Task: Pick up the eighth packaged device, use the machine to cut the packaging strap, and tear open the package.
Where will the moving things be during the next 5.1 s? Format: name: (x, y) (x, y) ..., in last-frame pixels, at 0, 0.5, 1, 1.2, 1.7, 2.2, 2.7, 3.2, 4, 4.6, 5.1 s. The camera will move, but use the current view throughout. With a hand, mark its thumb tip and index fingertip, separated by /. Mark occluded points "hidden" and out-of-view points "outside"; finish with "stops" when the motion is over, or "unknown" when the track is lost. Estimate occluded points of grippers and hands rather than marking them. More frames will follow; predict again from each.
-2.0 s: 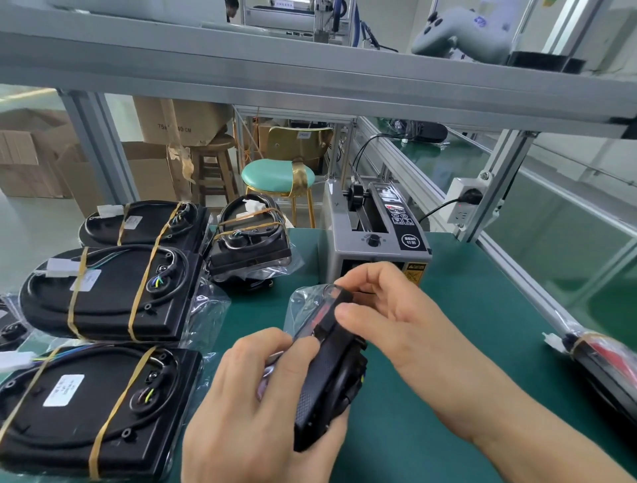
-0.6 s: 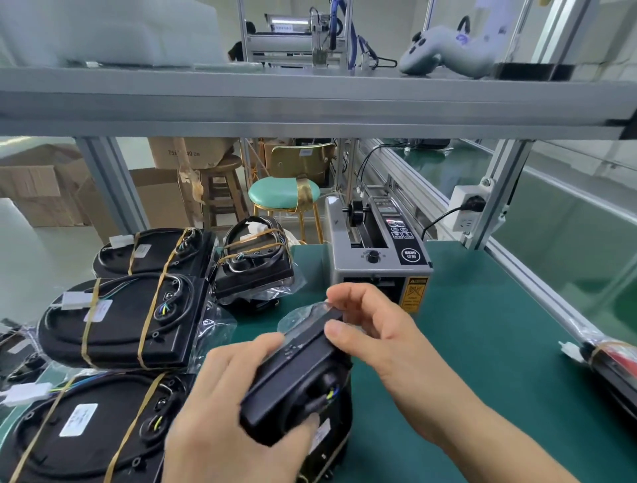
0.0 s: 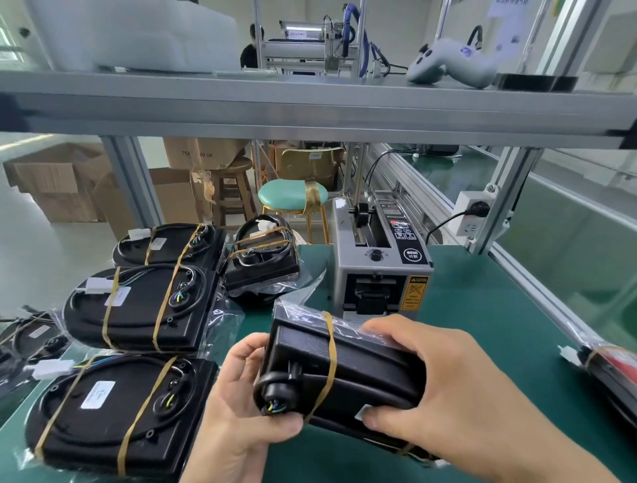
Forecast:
black bagged lamp with rubber bands: (343, 378) (354, 402) (351, 420) (347, 422) (310, 397) (291, 402) (294, 402) (318, 403) stops
small piece of black tape: hidden hidden hidden hidden hidden hidden (374, 289) (317, 400) (315, 411) (314, 410) (309, 412)
left hand: (301, 450)/(281, 339) (315, 408)/(322, 348) (313, 369)/(315, 369) (315, 367)/(314, 360) (292, 453)/(258, 365) (265, 465)/(248, 392) (304, 464)/(264, 396) (352, 441)/(307, 390) (358, 442)/(312, 394) (365, 439)/(314, 394) (352, 437)/(313, 394)
right hand: (362, 421)/(349, 339) (381, 427)/(354, 378) (385, 436)/(351, 389) (377, 437)/(348, 390) (332, 428)/(313, 352) (380, 288)/(382, 289) (375, 290)/(390, 299) (320, 386)/(319, 399) (322, 405)/(316, 412) (318, 402)/(316, 415) (313, 411)/(316, 422)

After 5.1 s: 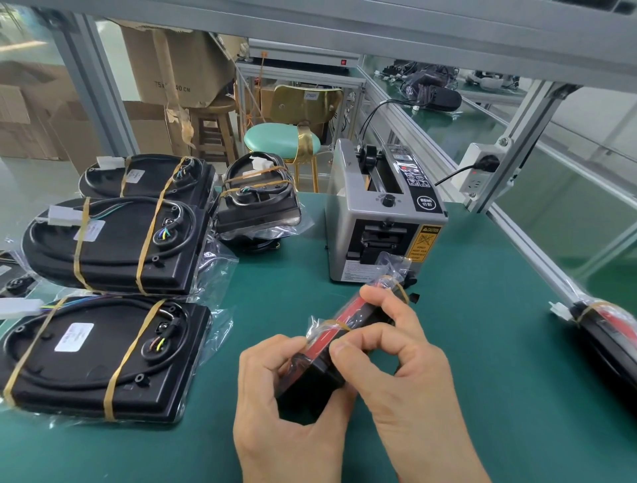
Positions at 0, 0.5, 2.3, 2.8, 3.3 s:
black bagged lamp with rubber bands: (331, 351) (333, 350) (425, 373) (408, 378) (299, 322)
right hand: (327, 356)/(333, 368) (332, 338)/(349, 301) (481, 377)/(432, 299) (423, 393)/(435, 246) (381, 278)/(350, 235)

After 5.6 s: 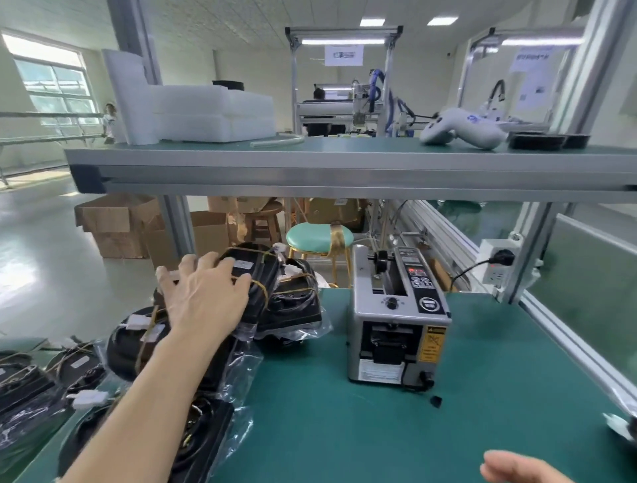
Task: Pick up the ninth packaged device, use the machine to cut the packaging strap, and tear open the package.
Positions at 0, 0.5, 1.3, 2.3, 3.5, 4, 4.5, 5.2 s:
red and black bagged lamp with rubber bands: (627, 430) outside outside hidden (359, 418) (324, 406) (319, 404) (324, 409)
left hand: (245, 270)/(231, 259) (405, 422)/(425, 438) (504, 473)/(487, 414) unknown

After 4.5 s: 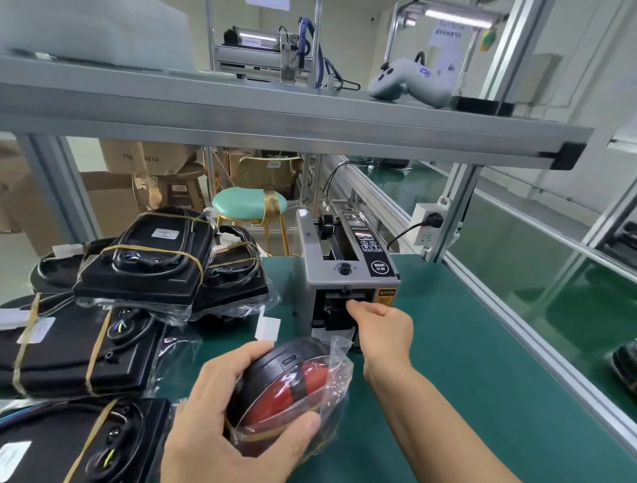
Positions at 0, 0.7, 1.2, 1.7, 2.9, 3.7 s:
red and black bagged lamp with rubber bands: (287, 393) (291, 396) (285, 405) (288, 405) (286, 403) (307, 415)
small piece of black tape: hidden (312, 342) (296, 362) (294, 361) hidden hidden
left hand: (339, 441)/(305, 347) (336, 428)/(296, 349) (342, 423)/(289, 348) (338, 425)/(295, 354) (340, 421)/(305, 376) (252, 417)/(248, 377)
right hand: (348, 298)/(352, 302) (308, 358)/(306, 348) (300, 367)/(296, 375) (306, 369)/(289, 368) (276, 374)/(282, 328) (326, 443)/(311, 377)

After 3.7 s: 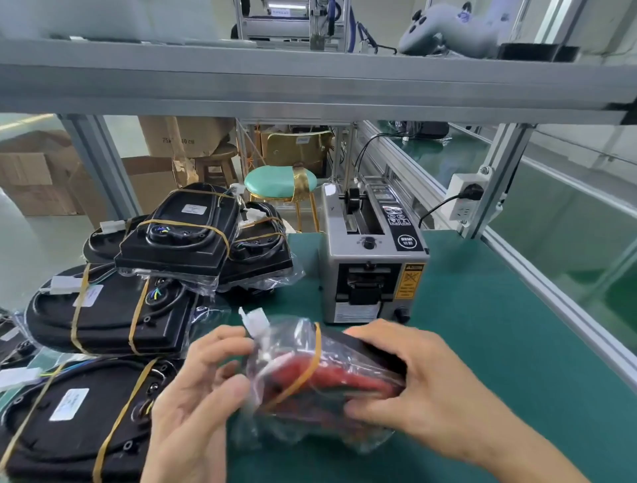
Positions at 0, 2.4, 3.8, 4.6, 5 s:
red and black bagged lamp with rubber bands: (323, 383) (325, 404) (339, 418) stops
left hand: (270, 381)/(265, 343) (290, 428)/(289, 418) (340, 449)/(331, 426) (341, 449)/(341, 406) (340, 447)/(343, 406)
right hand: (342, 411)/(329, 347) (367, 281)/(383, 282) (342, 403)/(336, 406) (343, 412)/(338, 417) (342, 417)/(343, 422)

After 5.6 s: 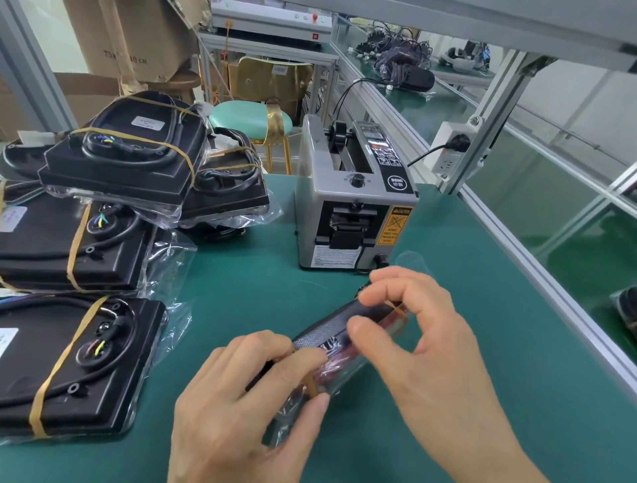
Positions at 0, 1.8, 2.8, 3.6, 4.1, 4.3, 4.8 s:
red and black bagged lamp with rubber bands: (330, 354) (275, 342) (266, 353) (263, 363) (263, 362) (265, 362) (269, 361)
small piece of black tape: hidden hidden (373, 250) (343, 307) (341, 308) (340, 308) hidden
left hand: (323, 382)/(326, 357) (348, 350)/(344, 341) (346, 348)/(349, 331) (339, 357)/(327, 318) (344, 354)/(356, 322) (345, 349)/(351, 328) (349, 345)/(333, 334)
right hand: (344, 327)/(353, 301) (364, 217)/(362, 220) (377, 248)/(394, 265) (338, 316)/(343, 317) (342, 313)/(341, 318) (338, 315)/(342, 316) (328, 307)/(332, 302)

